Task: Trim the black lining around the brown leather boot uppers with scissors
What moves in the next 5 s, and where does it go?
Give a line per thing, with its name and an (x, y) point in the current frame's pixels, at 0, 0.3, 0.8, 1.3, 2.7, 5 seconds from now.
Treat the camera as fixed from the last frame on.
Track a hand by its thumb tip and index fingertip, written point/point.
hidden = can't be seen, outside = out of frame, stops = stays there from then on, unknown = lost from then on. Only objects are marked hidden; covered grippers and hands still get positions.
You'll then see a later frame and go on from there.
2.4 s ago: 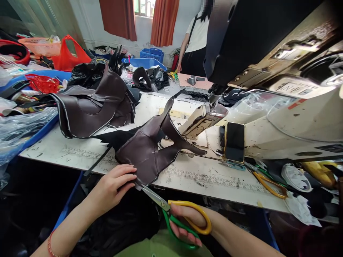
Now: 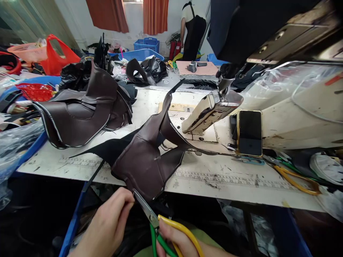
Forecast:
green and yellow handled scissors: (155, 221) (151, 221) (150, 221) (148, 209) (132, 211) (179, 90)
brown leather boot upper with black lining: (145, 156) (144, 156) (144, 160) (141, 158) (142, 163) (142, 179)
left hand: (130, 205)/(136, 203) (119, 195)/(126, 200) (129, 207)/(130, 210) (123, 215)/(123, 224) (112, 203)/(114, 209) unknown
right hand: (159, 216)/outside (155, 220)/outside (154, 215)/outside (149, 201)/(155, 239) (138, 202)/(138, 244) (176, 116)/(185, 108)

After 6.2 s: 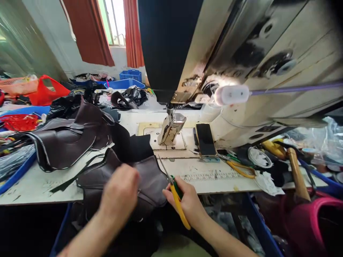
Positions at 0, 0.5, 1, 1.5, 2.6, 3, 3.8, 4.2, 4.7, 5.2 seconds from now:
green and yellow handled scissors: (173, 187) (180, 221) (176, 227) (171, 220) (164, 216) (159, 210) (175, 231) (159, 219) (158, 217) (154, 212)
brown leather boot upper with black lining: (129, 175) (125, 173) (127, 173) (126, 172) (124, 176) (123, 177) (124, 179) stops
left hand: (136, 176)/(137, 176) (146, 195)/(147, 193) (146, 194)/(148, 194) (145, 196)/(149, 194) (144, 208)/(146, 212) (142, 214)/(145, 220) (125, 201)/(128, 199) (126, 205)/(129, 202) (128, 206)/(131, 205) (129, 207)/(133, 211)
right hand: (161, 191)/(168, 193) (188, 216)/(188, 256) (179, 214)/outside (175, 212)/(185, 253) (167, 208)/(177, 245) (161, 204)/(174, 238) (159, 224)/(175, 253) (158, 212)/(172, 255) (156, 210)/(170, 252) (154, 203)/(167, 244)

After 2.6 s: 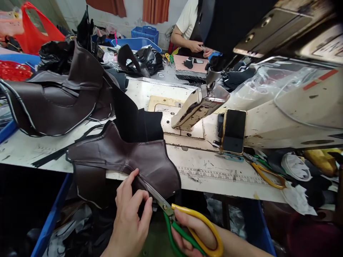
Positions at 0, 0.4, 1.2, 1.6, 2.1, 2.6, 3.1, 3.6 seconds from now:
green and yellow handled scissors: (169, 211) (163, 202) (182, 238) (162, 213) (161, 210) (157, 206) (153, 200) (158, 208)
brown leather boot upper with black lining: (126, 157) (125, 158) (126, 161) (126, 164) (125, 163) (126, 163) (126, 161) (133, 164)
left hand: (146, 198)/(148, 202) (143, 203)/(145, 210) (125, 186)/(128, 185) (126, 189)/(130, 187) (127, 191)/(131, 192) (128, 194)/(132, 199) (128, 194)/(132, 198) (123, 202)/(128, 208)
right hand: (174, 205)/(179, 245) (167, 198)/(176, 237) (164, 227)/outside (163, 207)/outside (160, 204)/(171, 253) (159, 196)/(169, 246) (154, 194)/(167, 236) (160, 198)/(169, 246)

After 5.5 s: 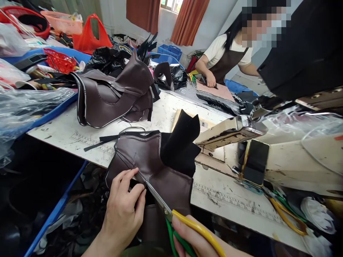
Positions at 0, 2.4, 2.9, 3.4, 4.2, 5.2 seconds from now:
green and yellow handled scissors: (169, 215) hidden hidden (157, 207) (149, 197) (140, 179)
brown leather boot upper with black lining: (153, 171) (154, 169) (155, 171) (157, 170) (154, 166) (152, 160)
left hand: (140, 188)/(145, 190) (137, 188)/(145, 184) (135, 189)/(144, 186) (133, 190)/(142, 188) (130, 192)/(138, 191) (121, 170)/(119, 165)

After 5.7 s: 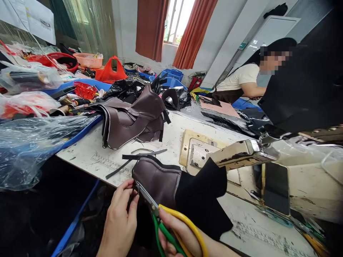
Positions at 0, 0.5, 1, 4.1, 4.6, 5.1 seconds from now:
green and yellow handled scissors: (155, 209) (148, 198) (153, 200) hidden hidden outside
brown leather boot upper with black lining: (169, 187) (164, 181) (164, 179) hidden hidden hidden
brown leather boot upper with black lining: (131, 118) (131, 118) (131, 118) (142, 109) (160, 175) (155, 189)
left hand: (136, 194)/(140, 189) (137, 196)/(140, 190) (137, 199)/(141, 189) (148, 104)/(144, 98) (167, 207)/(195, 193) (199, 212)/(219, 210)
right hand: (159, 204)/(164, 247) (151, 197)/(156, 232) (154, 192)/(158, 230) unknown

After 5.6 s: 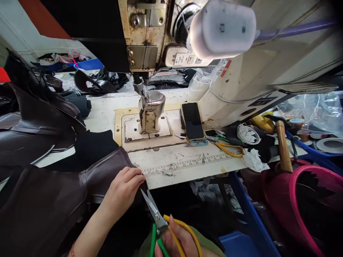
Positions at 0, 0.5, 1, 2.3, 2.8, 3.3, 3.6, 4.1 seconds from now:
green and yellow handled scissors: (160, 222) (160, 216) (158, 217) (155, 212) (151, 210) (144, 199) (141, 190) (162, 191)
brown leather boot upper with black lining: (62, 193) (62, 193) (66, 196) (66, 194) (71, 196) (70, 195) (70, 193) (71, 197)
left hand: (142, 179)/(146, 179) (142, 176)/(143, 172) (143, 192)/(145, 200) (137, 186)/(132, 193) (141, 196)/(142, 202) (137, 197)/(137, 208) (132, 203)/(132, 214) (128, 225)/(130, 221)
right hand: (169, 210)/outside (169, 207)/(164, 252) (169, 208)/(160, 254) (160, 205)/(161, 246) (158, 204)/(149, 248) (151, 194)/(136, 230) (147, 184)/(141, 219) (151, 216)/(160, 204)

